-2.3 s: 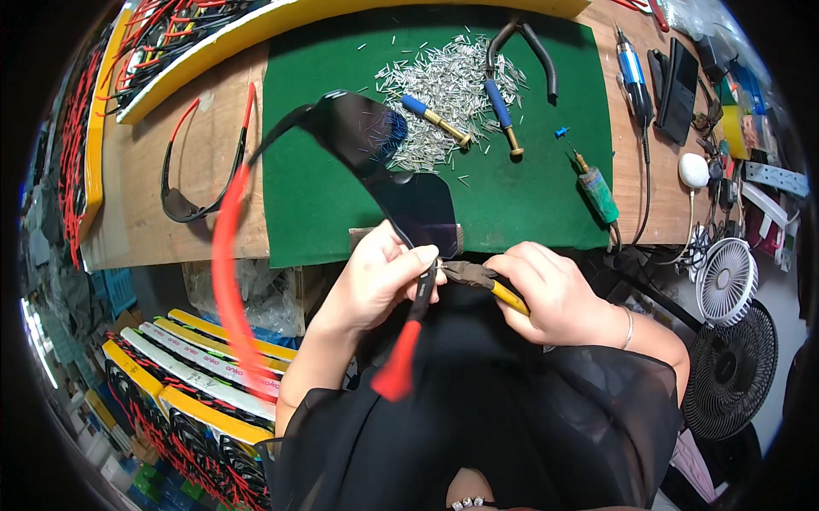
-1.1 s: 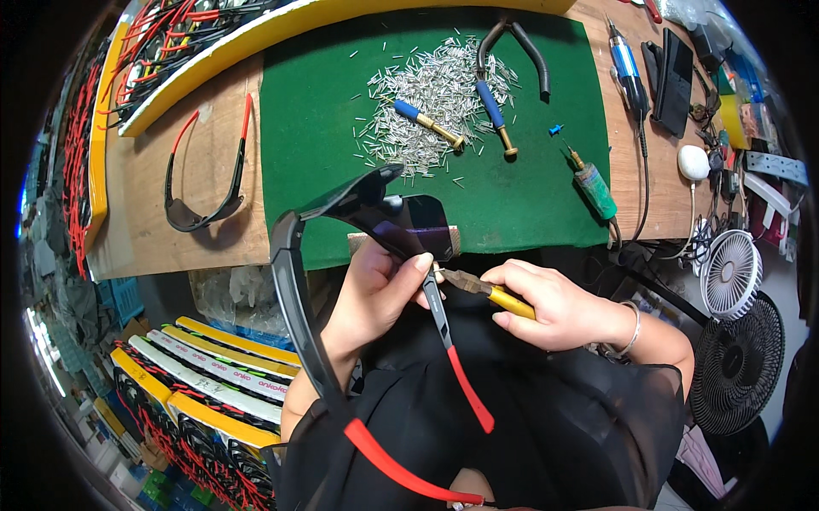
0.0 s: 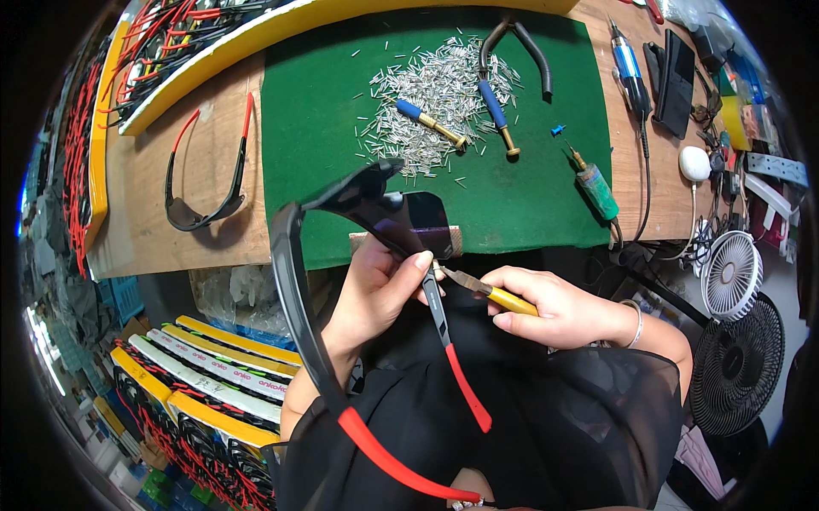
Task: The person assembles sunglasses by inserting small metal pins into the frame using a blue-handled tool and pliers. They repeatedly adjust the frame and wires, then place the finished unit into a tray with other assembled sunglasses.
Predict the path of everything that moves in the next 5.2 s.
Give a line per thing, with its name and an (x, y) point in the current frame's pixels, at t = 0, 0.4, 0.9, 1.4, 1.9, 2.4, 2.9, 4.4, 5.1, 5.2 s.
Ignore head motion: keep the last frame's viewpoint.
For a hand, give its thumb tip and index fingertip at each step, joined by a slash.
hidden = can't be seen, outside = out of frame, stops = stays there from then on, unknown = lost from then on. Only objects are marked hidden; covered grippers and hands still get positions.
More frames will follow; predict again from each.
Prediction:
black sunglasses with red temple tips: (374, 208) (378, 196) (372, 213) (374, 239) (374, 208) (372, 240) (370, 205) (364, 217) (376, 223) (421, 222)
yellow-handled pliers: (493, 294) (486, 294) (491, 292) (490, 291) (487, 286) (491, 292) (485, 290) (660, 198) stops
left hand: (425, 254)/(426, 245) (421, 255)/(423, 249) (417, 254)/(418, 243) (424, 262)/(423, 242) (425, 255)/(424, 245) (423, 262)/(422, 248) (424, 256)/(423, 243) (428, 253)/(424, 243) (434, 264)/(433, 259) (461, 272)/(460, 263)
right hand: (499, 323)/(484, 294) (503, 305)/(494, 278) (500, 316)/(485, 284) (499, 317)/(484, 286) (502, 300)/(489, 269) (497, 321)/(482, 291) (494, 313)/(482, 279) (652, 205)/(673, 189) (530, 290)/(532, 256) (534, 274)/(537, 228)

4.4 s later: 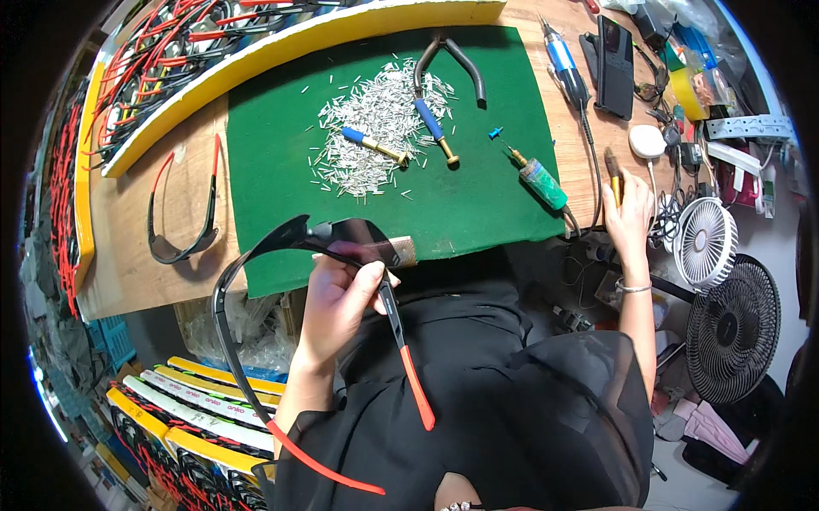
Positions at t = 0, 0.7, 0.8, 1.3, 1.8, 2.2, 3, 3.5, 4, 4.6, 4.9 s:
black sunglasses with red temple tips: (320, 238) (332, 242) (374, 237) (375, 211) (386, 206) (391, 216) (368, 243) (324, 249) (368, 244) (362, 251) (387, 274)
green corded tool with brass tip: (543, 183) (543, 183) (543, 183) (543, 183) (543, 183) (543, 183) (543, 183) (528, 199) (470, 188) (472, 186) (476, 183)
left hand: (380, 264)/(378, 256) (388, 274)/(388, 270) (415, 279)/(415, 271) (403, 272)/(413, 264) (418, 276)/(434, 264) (424, 279)/(438, 268) (422, 273)/(442, 282) (383, 263)/(405, 265) (422, 272)/(440, 282) (416, 262)/(436, 283) (398, 256)/(423, 256)
right hand: (609, 191)/(629, 171) (486, 288)/(482, 255) (483, 271)/(478, 227) (426, 232)/(423, 225) (435, 224)/(430, 221) (440, 227)/(438, 225) (493, 217)/(496, 189) (510, 205)/(509, 168) (453, 203)/(442, 172) (456, 202)/(445, 169) (459, 197)/(447, 162)

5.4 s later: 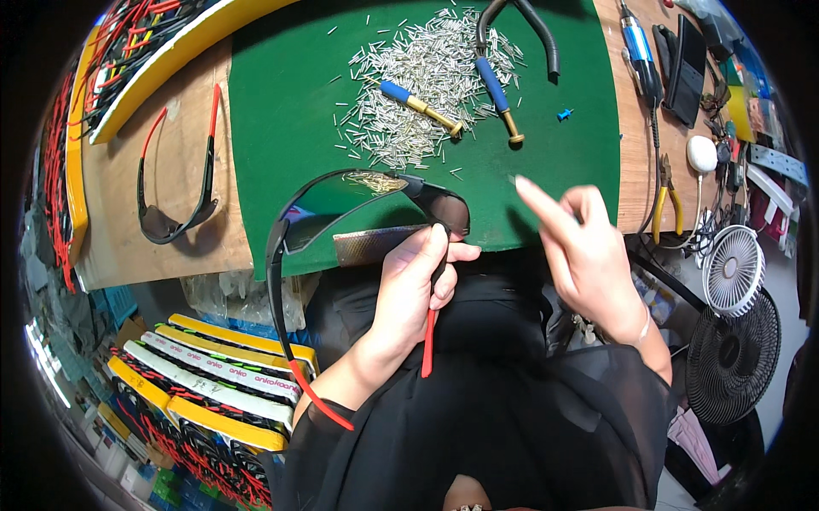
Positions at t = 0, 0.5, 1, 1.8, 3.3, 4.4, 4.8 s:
black sunglasses with red temple tips: (369, 198) (378, 210) (380, 211) (388, 210) (472, 205) (272, 283) (203, 211)
green corded tool with brass tip: (527, 211) (515, 254) (513, 251) (481, 247) (619, 171) stops
small metal pin: (513, 179) (455, 232) hidden hidden hidden hidden hidden
left hand: (431, 226)/(454, 238) (435, 222)/(460, 238) (436, 223)/(460, 242) (437, 227)/(459, 241) (465, 250)/(478, 232) (223, 253)/(221, 231) (151, 216)/(164, 212)
right hand: (547, 230)/(523, 188) (516, 265)/(478, 236) (512, 261)/(482, 237) (489, 257)/(501, 248) (506, 210)/(487, 187) (455, 213)/(441, 220) (459, 212)/(453, 209)

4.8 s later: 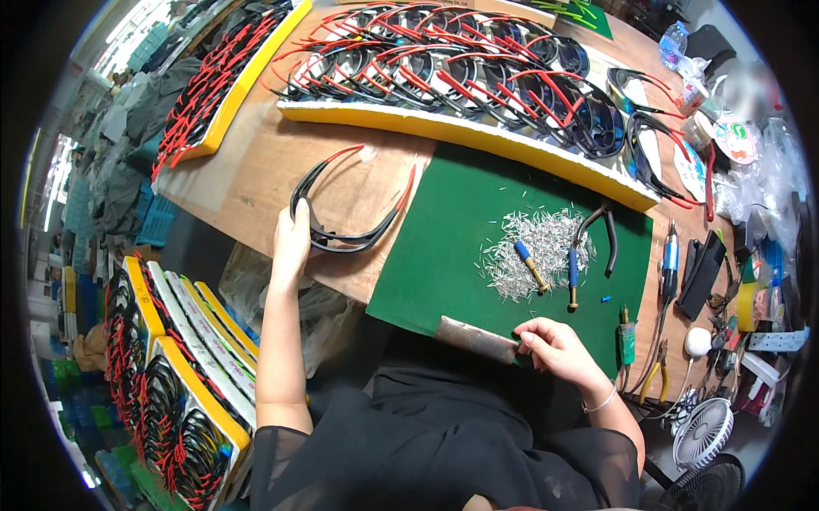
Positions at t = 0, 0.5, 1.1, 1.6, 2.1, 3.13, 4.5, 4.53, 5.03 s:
black sunglasses with red temple tips: (335, 235) (321, 213) (514, 138) (634, 65) (602, 56) (598, 66) stops
black sunglasses with red temple tips: (338, 245) (316, 226) (527, 147) (643, 70) (609, 60) (602, 70) stops
left hand: (298, 204)/(302, 210) (277, 239)/(278, 230) (337, 219)/(341, 209) (582, 66)/(569, 53) (572, 77)/(561, 70) (607, 127)/(594, 110) (600, 156)/(600, 149) stops
right hand: (523, 334)/(517, 334) (338, 244)/(346, 226) (547, 171)/(559, 171) (645, 86)/(659, 85) (615, 73)/(626, 71) (590, 80)/(588, 81) (588, 88)/(592, 83) (587, 86)/(593, 79) (585, 80)/(593, 79)

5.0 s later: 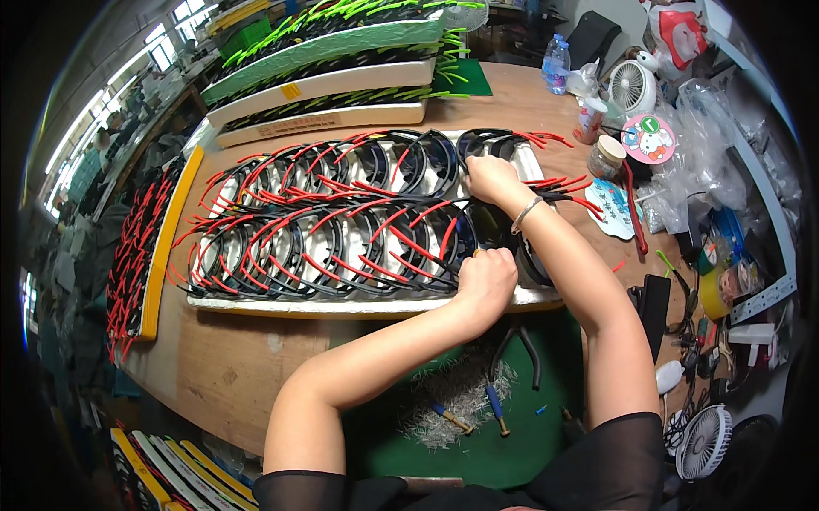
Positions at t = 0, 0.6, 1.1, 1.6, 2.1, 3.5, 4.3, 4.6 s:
black sunglasses with red temple tips: (479, 147) (495, 150) (495, 150) (495, 150) (495, 150) hidden hidden hidden
black sunglasses with red temple tips: (481, 153) (497, 159) (497, 159) (497, 159) (497, 159) hidden hidden hidden
blue-handled brass pin tool: (450, 416) (450, 416) (450, 416) (450, 416) (450, 416) (443, 400) (526, 491) (510, 490)
black sunglasses with red temple tips: (484, 233) (457, 173) (319, 434) (299, 413) (307, 459) (430, 450) (424, 464) (424, 470)
black sunglasses with red temple tips: (479, 241) (435, 241) (327, 433) (306, 404) stops
left hand: (498, 269)/(495, 266) (399, 287)/(403, 258) (284, 443)/(291, 435) (269, 411)/(261, 400) (302, 459)/(262, 430) (466, 491)/(479, 495) stops
right hand: (467, 177)/(476, 170) (520, 218)/(522, 198) (371, 425)/(367, 396) (326, 401)/(329, 378) (349, 480)/(340, 458) (441, 404)/(449, 396) (520, 495)/(520, 487) (501, 493)/(503, 485)

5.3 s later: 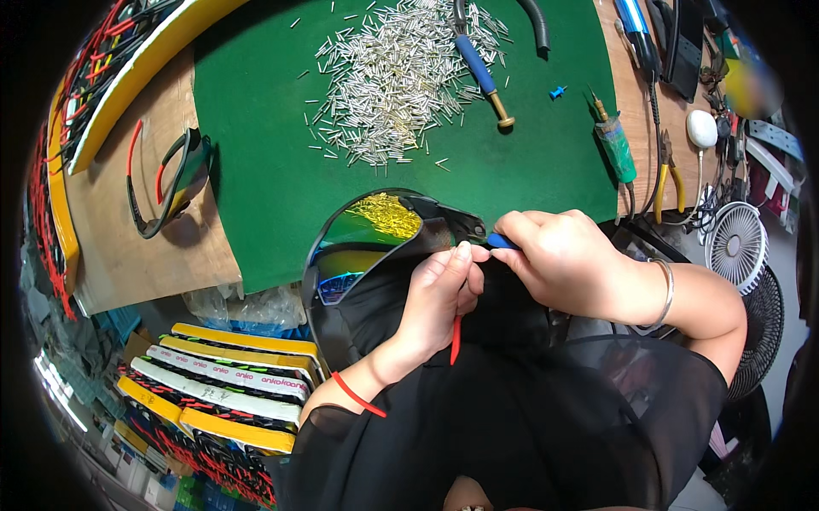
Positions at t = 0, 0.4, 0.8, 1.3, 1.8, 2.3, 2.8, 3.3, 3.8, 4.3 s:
blue-handled brass pin tool: (507, 243) (487, 233) (487, 234) (524, 257) (519, 172) (527, 232) (529, 265) (521, 258) (502, 243) (497, 236)
black sunglasses with red temple tips: (377, 233) (387, 248) (396, 252) (380, 183) (449, 193) (432, 169) (384, 192) (387, 203) (386, 230) (384, 241)
left hand: (460, 246)/(484, 256) (466, 249)/(488, 263) (468, 249)/(489, 268) (462, 250)/(483, 258) (472, 225)/(484, 216) (472, 234)/(491, 229) (459, 252)/(480, 250) (460, 248)/(482, 251) (458, 240)/(482, 259) (460, 240)/(478, 263)
right hand: (509, 255)/(514, 241) (509, 260)/(520, 256) (502, 251)/(520, 247) (544, 262)/(547, 240) (486, 177)/(463, 147) (466, 191)/(474, 185) (526, 267)/(521, 250) (518, 257)/(513, 238) (508, 252)/(513, 242) (499, 246)/(511, 251)

